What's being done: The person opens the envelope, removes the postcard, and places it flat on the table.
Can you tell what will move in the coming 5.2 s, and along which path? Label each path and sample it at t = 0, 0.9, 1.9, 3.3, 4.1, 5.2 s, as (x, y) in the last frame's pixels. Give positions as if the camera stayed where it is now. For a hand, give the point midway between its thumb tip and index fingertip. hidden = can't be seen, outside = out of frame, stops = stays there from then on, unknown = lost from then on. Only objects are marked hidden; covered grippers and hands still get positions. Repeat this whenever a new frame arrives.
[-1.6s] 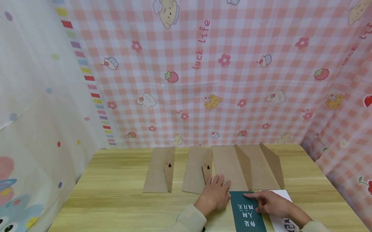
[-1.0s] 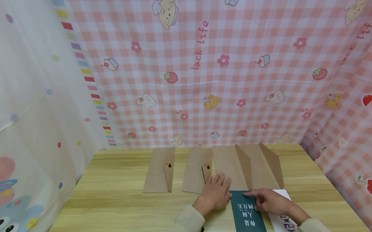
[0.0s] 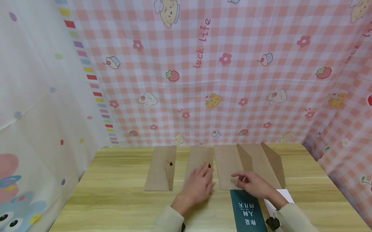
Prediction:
left hand: (211, 172) (197, 171) (194, 173) unknown
right hand: (229, 177) (209, 166) (201, 167) (203, 167) (209, 164) (213, 170)

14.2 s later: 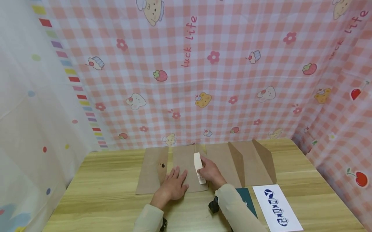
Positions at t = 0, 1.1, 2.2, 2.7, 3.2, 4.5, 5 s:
right hand: (196, 160) (197, 160) (199, 161) (198, 162) (199, 162) (202, 161) (204, 161)

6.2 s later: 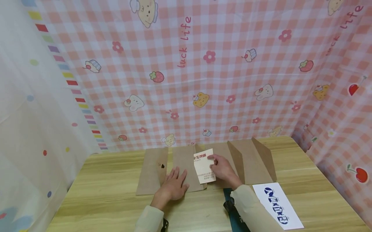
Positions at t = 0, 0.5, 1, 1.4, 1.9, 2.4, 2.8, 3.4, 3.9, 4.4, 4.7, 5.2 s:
cream postcard with red text: (204, 167) (206, 166) (207, 165) (208, 165) (209, 164) (211, 164) (212, 165) (213, 166) (214, 166) (215, 168) (215, 171) (215, 174)
right hand: (207, 160) (210, 159) (211, 158) (212, 158) (213, 157) (214, 157) (215, 157) (216, 158) (217, 158) (218, 160) (219, 162) (218, 165)

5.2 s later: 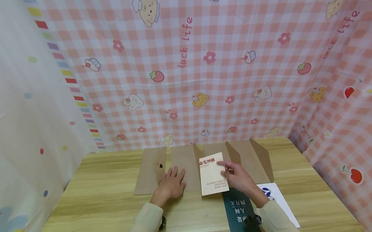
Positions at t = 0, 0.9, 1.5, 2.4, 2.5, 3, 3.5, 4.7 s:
cream postcard with red text: (213, 174) (211, 180) (212, 187) (210, 196) (210, 196) (210, 199) (210, 203) (206, 209)
right hand: (217, 165) (215, 171) (215, 176) (213, 185) (213, 186) (212, 189) (212, 193) (209, 200)

